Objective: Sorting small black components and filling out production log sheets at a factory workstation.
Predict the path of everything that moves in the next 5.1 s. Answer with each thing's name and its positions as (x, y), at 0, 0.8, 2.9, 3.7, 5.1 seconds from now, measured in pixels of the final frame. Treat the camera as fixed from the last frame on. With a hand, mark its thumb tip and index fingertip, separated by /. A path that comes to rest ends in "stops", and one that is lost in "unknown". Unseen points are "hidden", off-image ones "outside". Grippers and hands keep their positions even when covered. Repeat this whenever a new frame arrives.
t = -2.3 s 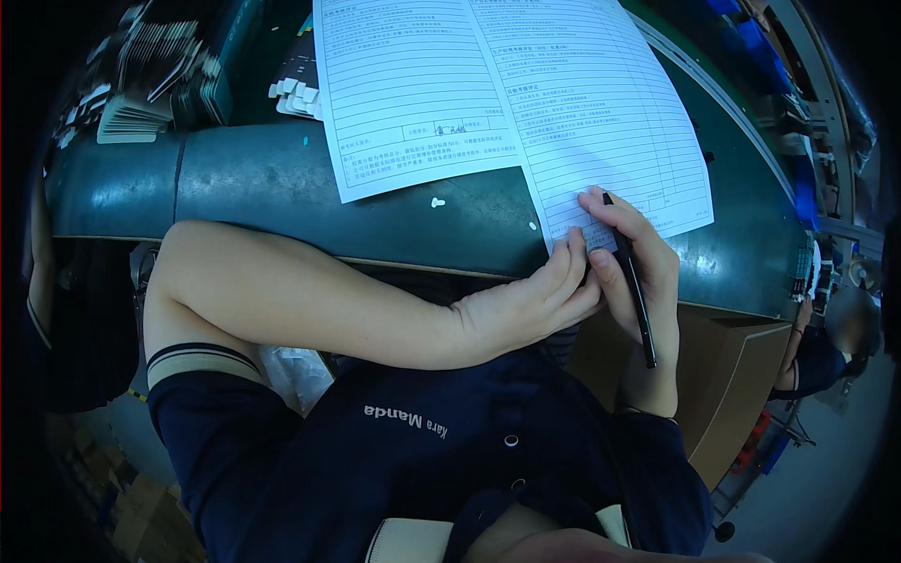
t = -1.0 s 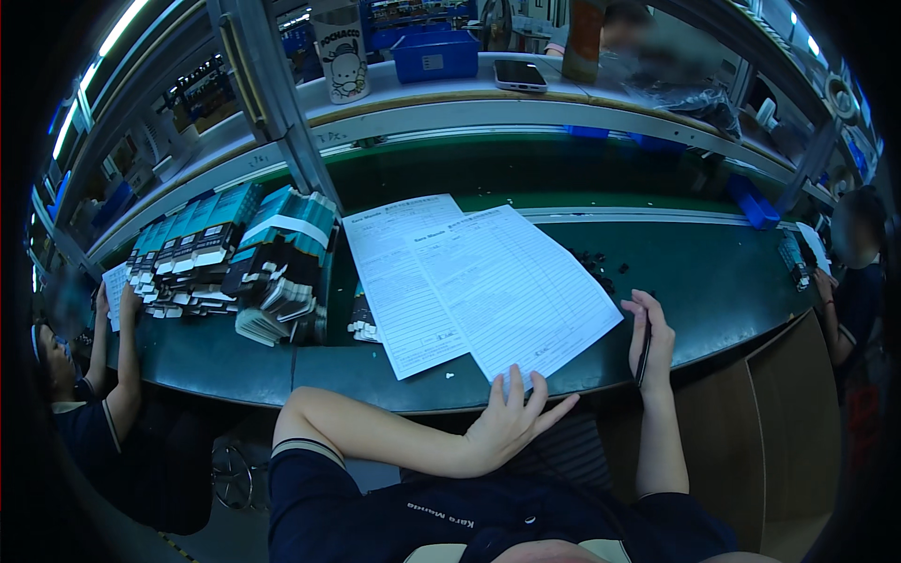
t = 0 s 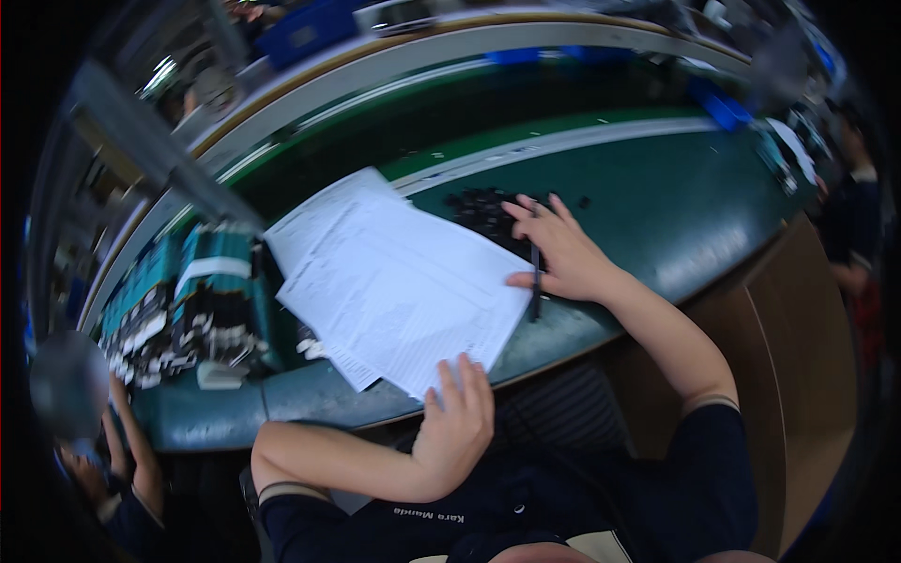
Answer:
black pen: (535, 265) (510, 352) (509, 309) (509, 304) (505, 313)
printed log sheet with one signature: (408, 293) (387, 307) (423, 279) (421, 280) (430, 288)
left hand: (472, 404)/(477, 369) (457, 414)/(451, 392) (475, 396)/(497, 366) (488, 396)/(506, 369) (482, 395)/(505, 366)
right hand: (514, 284)/(525, 238) (494, 376)/(486, 334) (467, 326)/(484, 322) stops

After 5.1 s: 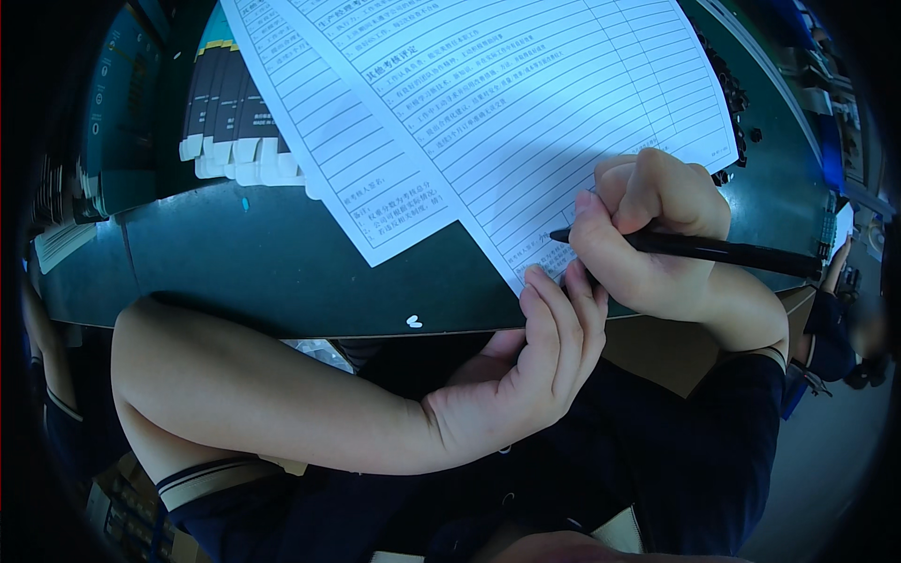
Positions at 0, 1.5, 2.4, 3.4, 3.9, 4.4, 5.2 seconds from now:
black pen: (686, 246) (697, 241) (676, 178) (622, 171) (592, 227) (599, 227) (641, 301)
printed log sheet with one signature: (542, 84) (547, 82) (624, 42) (620, 25) outside stops
printed log sheet with two signatures: (338, 106) (338, 106) (376, 47) (387, 59) (375, 68) (383, 57) (382, 43)
left hand: (529, 307)/(587, 281) (533, 310)/(586, 284) (508, 280)/(605, 241) (515, 298)/(599, 261) (532, 335)/(575, 292) (526, 329)/(561, 287) (496, 295)/(587, 278)
right hand: (584, 200)/(644, 227) (605, 177)/(662, 212) (621, 103)/(614, 74) (574, 131)/(573, 91) (541, 215)/(546, 169) (550, 198)/(562, 156) (551, 256)/(560, 207)

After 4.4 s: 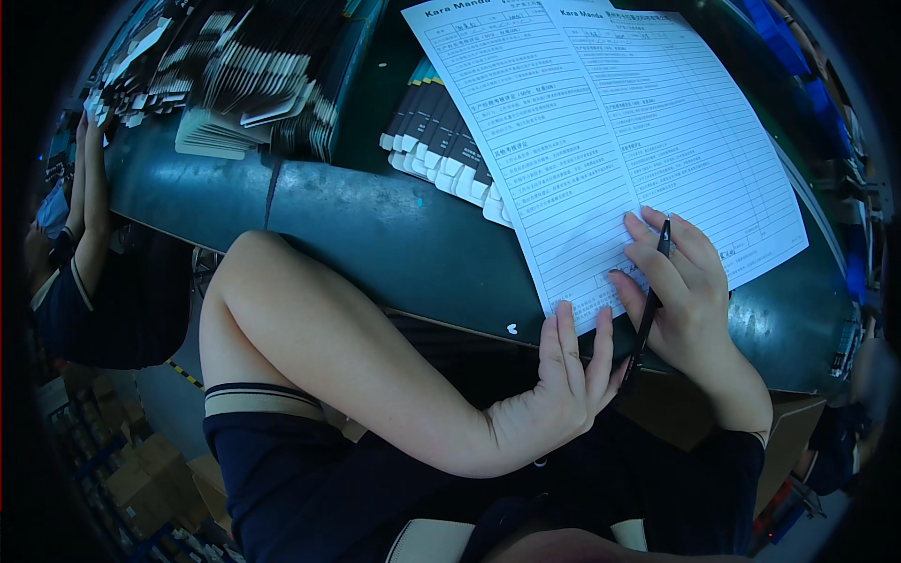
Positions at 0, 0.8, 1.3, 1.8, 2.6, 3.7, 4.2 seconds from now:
black pen: (650, 303) (673, 342) (675, 313) (650, 323) (692, 325) (701, 332) (685, 340)
printed log sheet with two signatures: (542, 148) (542, 137) (543, 138) (566, 138) (568, 177) (598, 206) (576, 208)
left hand: (579, 375)/(612, 348) (563, 343)/(632, 344) (568, 346)/(635, 343) (567, 345)/(629, 330) (565, 373)/(622, 369) (590, 374)/(640, 365) (574, 374)/(627, 365)
right hand: (620, 277)/(636, 248) (622, 306)/(635, 274) (621, 295)/(624, 262) (616, 314)/(616, 273) (613, 294)/(651, 316) (629, 295)/(666, 315) (611, 296)/(648, 319)

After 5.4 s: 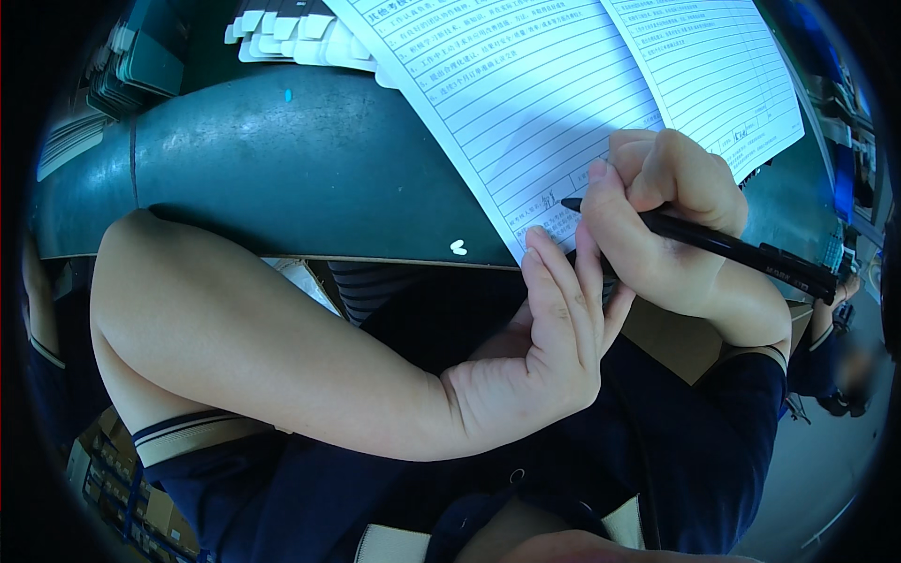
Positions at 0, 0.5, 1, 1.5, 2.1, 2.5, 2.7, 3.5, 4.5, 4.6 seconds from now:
black pen: (701, 239) (702, 229) (706, 229) (702, 142) (689, 76) (750, 41) (713, 44) (790, 48) (769, 58) (796, 67)
printed log sheet with one signature: (707, 49) (707, 49) (707, 49) (707, 49) outside outside outside hidden hidden hidden
printed log sheet with two signatures: (521, 56) (522, 60) (520, 64) (526, 33) (527, 44) (537, 23) hidden (423, 217) hidden hidden
left hand: (550, 281)/(615, 260) (546, 278)/(614, 263) (547, 277)/(614, 262) (554, 269)/(622, 250) (396, 276)/(365, 234) (502, 143)/(433, 55) (505, 99)/(456, 27) unknown

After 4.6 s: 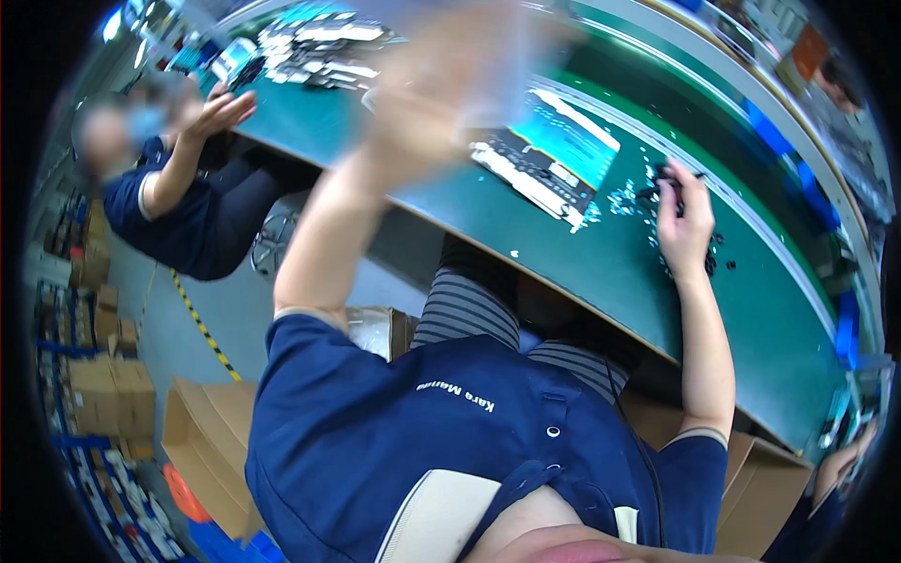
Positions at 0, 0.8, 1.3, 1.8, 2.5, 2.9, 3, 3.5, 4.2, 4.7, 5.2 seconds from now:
printed log sheet with one signature: (486, 63) outside (327, 18) (722, 235) (413, 28) (297, 68) (293, 67) (252, 64) (298, 153) (351, 152) (678, 108)
printed log sheet with two signatures: hidden hidden hidden hidden hidden hidden hidden hidden (211, 108) (312, 47) (562, 92)
left hand: (471, 105)/(492, 66) (340, 44)/(324, 18) (305, 75)/(285, 60) (673, 183)/(716, 163) (346, 78)/(326, 45) (260, 127)/(243, 108) (258, 131)/(242, 112) (240, 137)/(229, 124) (300, 220)/(287, 201) (286, 180)/(304, 159) (531, 13)/(558, 28)
right hand: (661, 187)/(664, 161) (688, 179)/(694, 154) (688, 180)/(695, 155) (683, 185)/(693, 164) (685, 180)/(690, 157) (684, 181)/(689, 157) (685, 181)/(690, 156) (685, 182)/(690, 157) (295, 60)/(321, 71) (436, 78)/(440, 75) (771, 150)/(764, 136)

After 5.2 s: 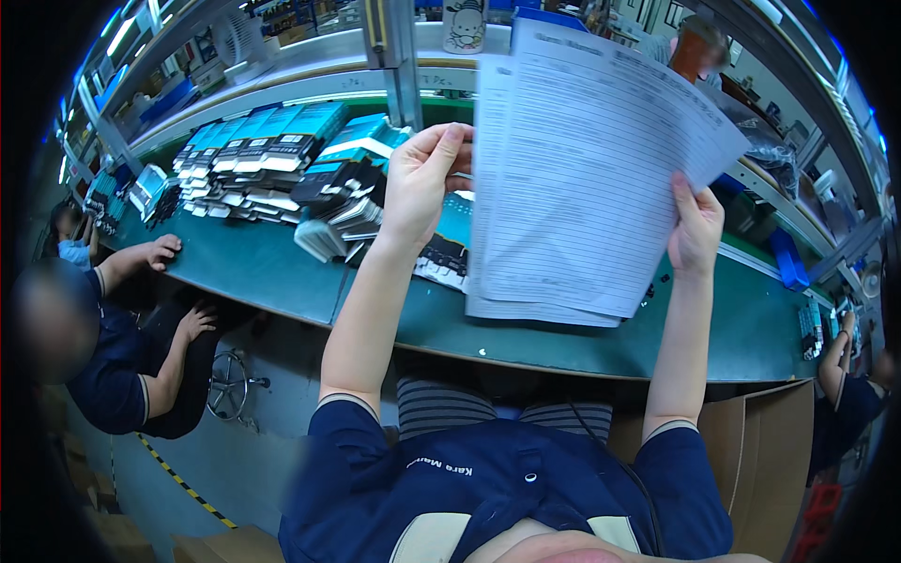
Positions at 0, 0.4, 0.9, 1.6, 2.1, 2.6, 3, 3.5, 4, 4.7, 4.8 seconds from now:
printed log sheet with one signature: (591, 176) (597, 208) (658, 236) (701, 278) (687, 267) (690, 271) (690, 283) (684, 262) (674, 241) (656, 233) (657, 233)
printed log sheet with two signatures: (490, 197) (494, 224) (521, 207) (522, 211) (521, 219) (521, 219) (521, 219) (522, 218) (523, 218) (509, 222) (510, 220)
left hand: (452, 126)/(476, 134) (493, 162)/(512, 171) (459, 149)/(480, 156) (458, 148)/(479, 155) (452, 142)/(477, 142) (447, 139)/(475, 138) unknown
right hand: (678, 180)/(669, 169) (671, 211)/(664, 203) (708, 217)/(695, 203) (714, 220)/(696, 221) (711, 210)/(691, 213) (716, 212)/(693, 211) (716, 212)/(696, 220) (711, 210)/(687, 205) stops

